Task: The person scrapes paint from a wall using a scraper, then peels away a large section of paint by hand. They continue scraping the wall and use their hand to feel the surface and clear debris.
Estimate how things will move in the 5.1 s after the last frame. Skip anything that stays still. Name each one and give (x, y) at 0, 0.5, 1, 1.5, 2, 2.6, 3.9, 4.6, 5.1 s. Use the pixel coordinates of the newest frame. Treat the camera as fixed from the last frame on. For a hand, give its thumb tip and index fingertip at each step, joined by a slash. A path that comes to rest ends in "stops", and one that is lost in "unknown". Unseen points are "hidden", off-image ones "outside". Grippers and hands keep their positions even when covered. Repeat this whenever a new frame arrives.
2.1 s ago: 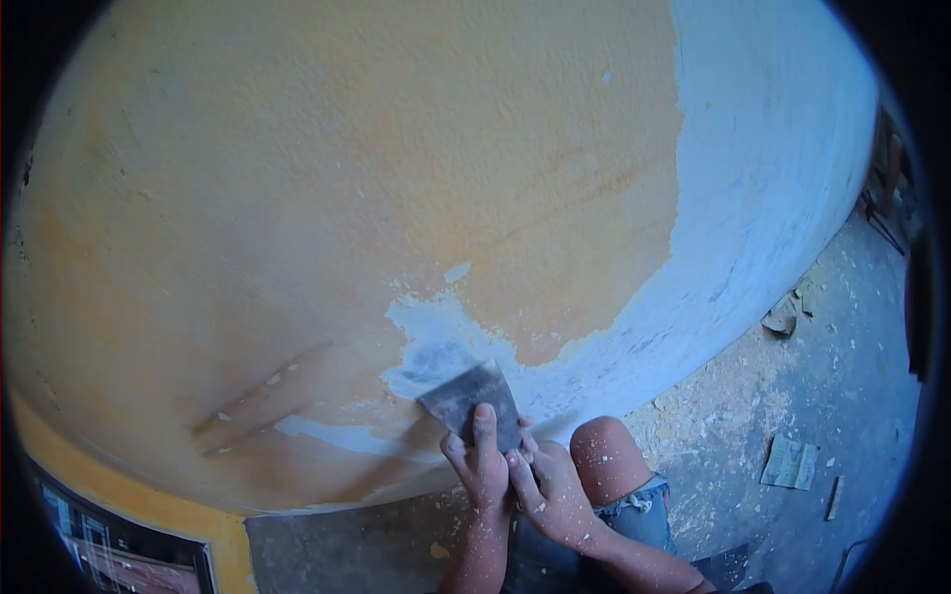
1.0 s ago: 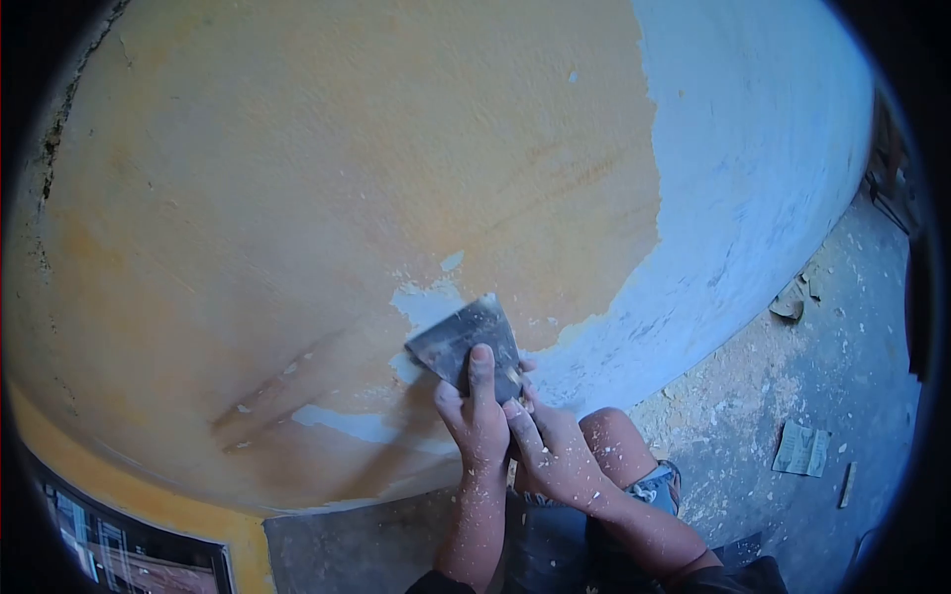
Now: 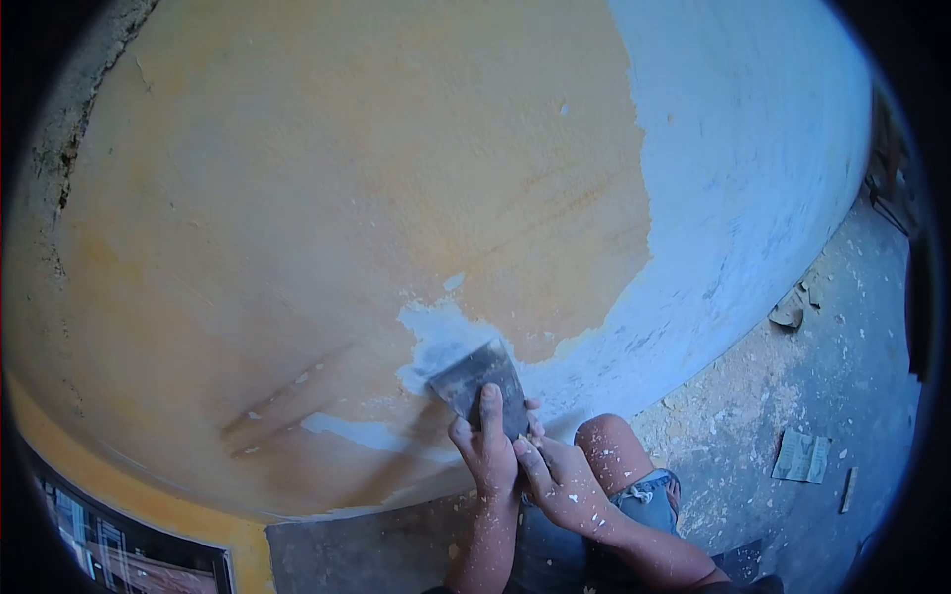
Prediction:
metal paint scraper with wooden handle: (489, 396) (521, 409) (506, 373) (531, 405) (533, 410) (535, 410) (564, 414) (615, 436) (682, 341)
left hand: (483, 381)/(509, 389) (525, 400)/(541, 409) (511, 370)/(534, 383) (530, 390)/(544, 403) (530, 397)/(544, 412) (538, 399)/(546, 410) (560, 404)/(576, 415) (612, 443)/(615, 418) (668, 319)/(682, 313)
right hand: (521, 443)/(523, 454) (550, 455)/(546, 465) (540, 428)/(539, 431) (553, 437)/(552, 444) (558, 442)/(555, 433) (562, 442)/(560, 443) (588, 452)/(588, 447) (644, 492)/(648, 461) (717, 383)/(714, 371)

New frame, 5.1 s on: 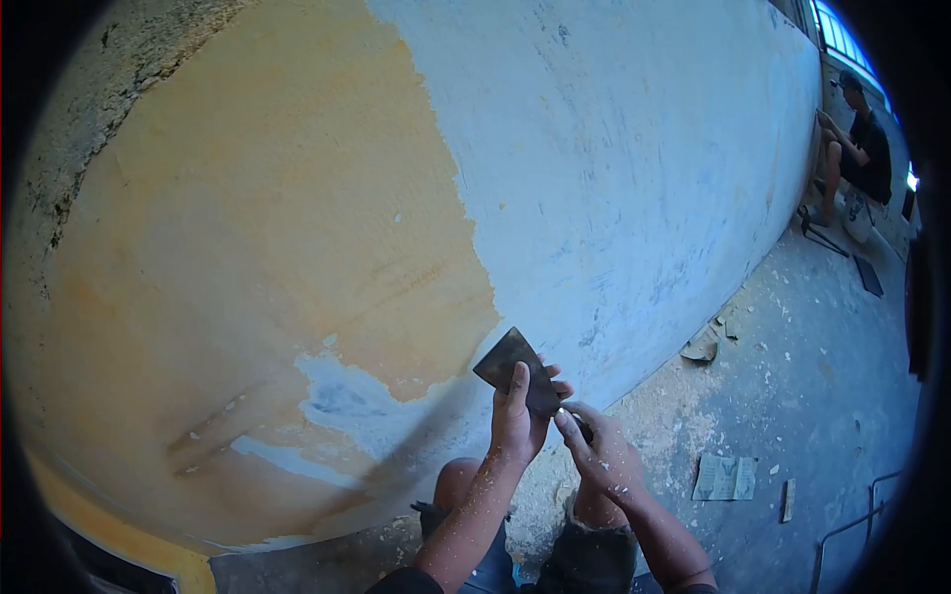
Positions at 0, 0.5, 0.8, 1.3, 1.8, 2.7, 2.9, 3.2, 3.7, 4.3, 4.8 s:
metal paint scraper with wooden handle: (532, 386) (534, 365) (517, 360) (522, 360) (513, 360) (506, 366) (520, 370) (523, 376) (512, 375) stops
left hand: (516, 368)/(537, 362) (522, 350)/(539, 341) (501, 349)/(519, 340) (514, 346)/(529, 337) (503, 347)/(520, 339) (501, 357)/(514, 348) (504, 355)/(519, 347) (514, 362)/(527, 358) (504, 362)/(516, 356) stops
right hand: (563, 421)/(568, 411) (571, 382)/(573, 382) (553, 379)/(555, 377) (562, 384)/(566, 388) (560, 380)/(563, 382) (550, 388)/(552, 390) (555, 388)/(556, 389) (560, 397)/(563, 399) (550, 397)/(552, 397) stops

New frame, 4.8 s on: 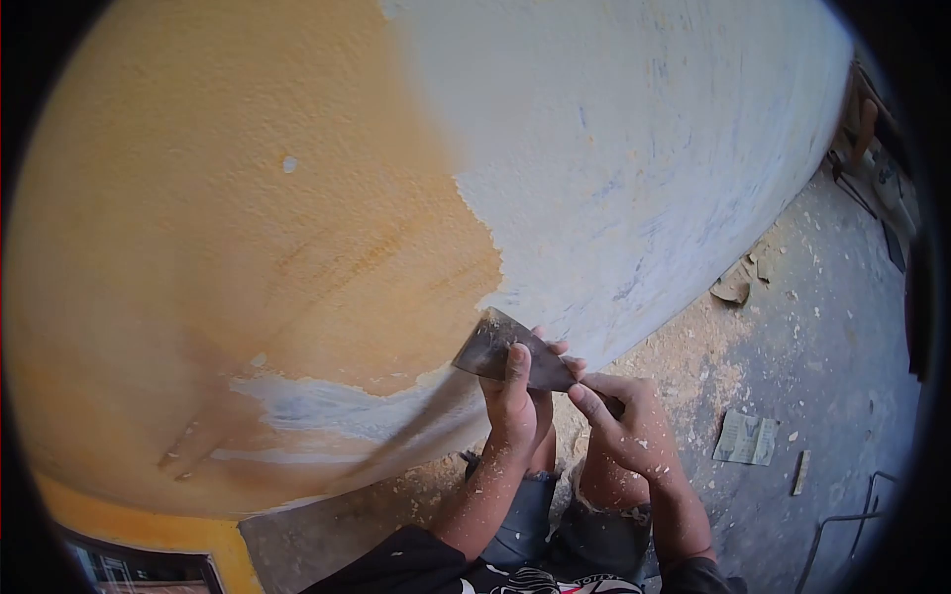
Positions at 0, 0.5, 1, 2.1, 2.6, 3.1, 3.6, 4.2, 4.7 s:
metal paint scraper with wooden handle: (528, 362) (536, 369) (544, 370) (523, 383) (502, 378) (515, 392) (497, 416) (482, 411) (495, 401)
left hand: (513, 349)/(527, 329) (525, 352)/(536, 336) (521, 352)/(533, 336) (508, 365)/(522, 353) (481, 364)/(494, 348) (495, 375)/(510, 362) (352, 467)/(307, 442) (364, 411)/(319, 383) (363, 415)/(320, 386)
right hand: (582, 398)/(583, 389) (582, 402)/(583, 396) (584, 405)/(583, 397) (571, 417)/(579, 409) (559, 407)/(551, 400) (552, 428)/(545, 414) (517, 430)/(529, 429) (488, 423)/(503, 430) (502, 417)/(519, 426)

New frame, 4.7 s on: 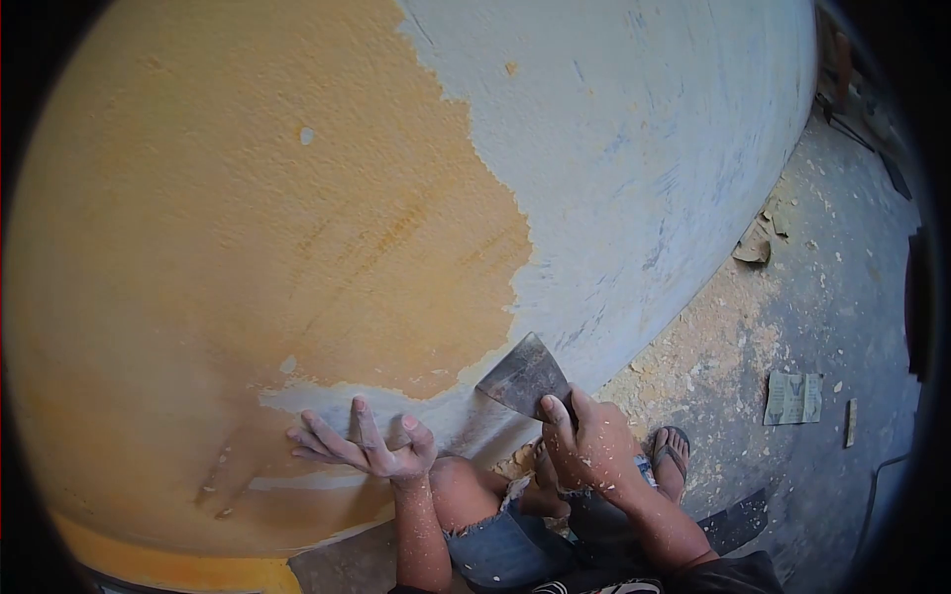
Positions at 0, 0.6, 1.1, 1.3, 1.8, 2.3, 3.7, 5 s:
metal paint scraper with wooden handle: (541, 389) (544, 391) (573, 442) (575, 521) (647, 520) (607, 373) (607, 345) (604, 358)
left hand: (405, 419)/(356, 393) (404, 419)/(354, 394) (405, 420)/(354, 394) (406, 421)/(357, 394) (391, 442)/(349, 411) (389, 419)/(345, 392) (399, 407)/(340, 386) (396, 403)/(337, 384)
right hand: (551, 404)/(568, 413) (551, 403)/(565, 416) (583, 483)/(589, 439) (596, 576)/(571, 540) (590, 543)/(614, 518) (746, 328)/(678, 322) (702, 325)/(666, 372) (678, 349)/(653, 387)

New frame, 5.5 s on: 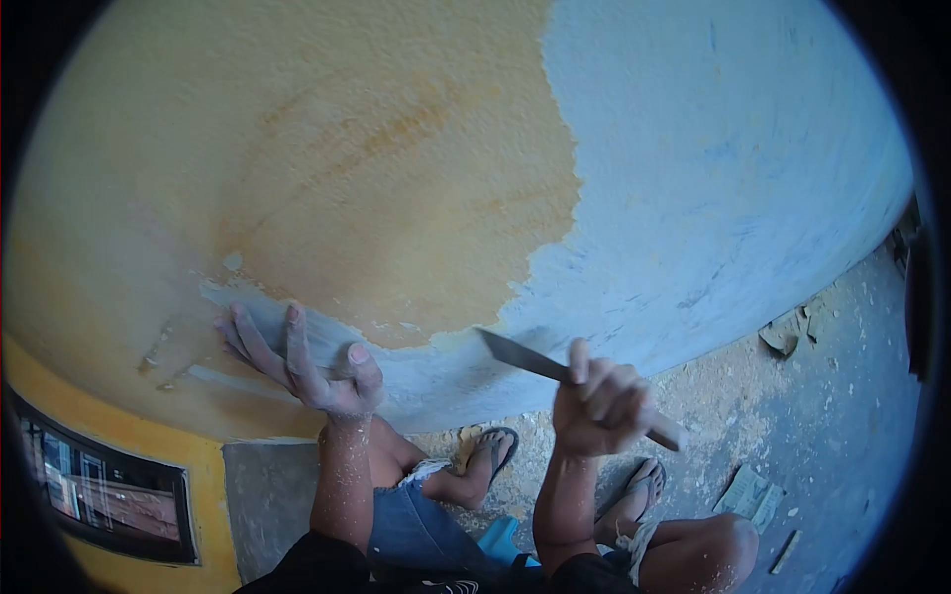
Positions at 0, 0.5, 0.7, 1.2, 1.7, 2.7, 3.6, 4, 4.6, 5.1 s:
metal paint scraper with wooden handle: (562, 373) (588, 380) (537, 394) (569, 391) (482, 395) (497, 467) (467, 461) (511, 422) (508, 388) (487, 393)
left hand: (357, 345)/(286, 298) (360, 358)/(297, 306) (363, 356)/(298, 305) (368, 359)/(307, 305) (371, 353)/(299, 304) (460, 449)/(445, 417) (327, 484)/(313, 442) (470, 433)/(517, 420) (497, 392)/(527, 381) (482, 383)/(507, 379)
right hand: (664, 405)/(623, 435) (695, 429)/(632, 437) (645, 430)/(593, 446) (648, 437)/(607, 457) (592, 432)/(556, 452) (664, 548)/(568, 530) (468, 482)/(482, 483) (532, 436)/(541, 449) (519, 417)/(526, 433) (500, 414)/(511, 430)

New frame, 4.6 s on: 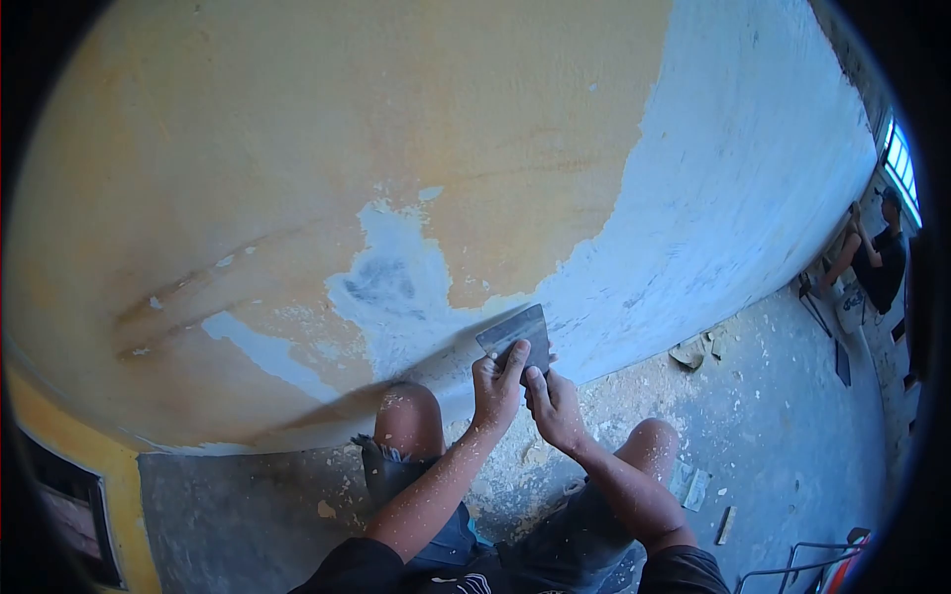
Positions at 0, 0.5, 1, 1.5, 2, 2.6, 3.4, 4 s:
metal paint scraper with wooden handle: (523, 349) (505, 355) (513, 352) (512, 353) (518, 323) (506, 341) (518, 330) (517, 335)
left hand: (525, 346)/(538, 343) (510, 342)/(522, 343) (515, 344)/(528, 344) (517, 343)/(531, 343) (522, 319)/(536, 321) (513, 333)/(522, 332) (523, 323)/(538, 327) (523, 327)/(534, 328)

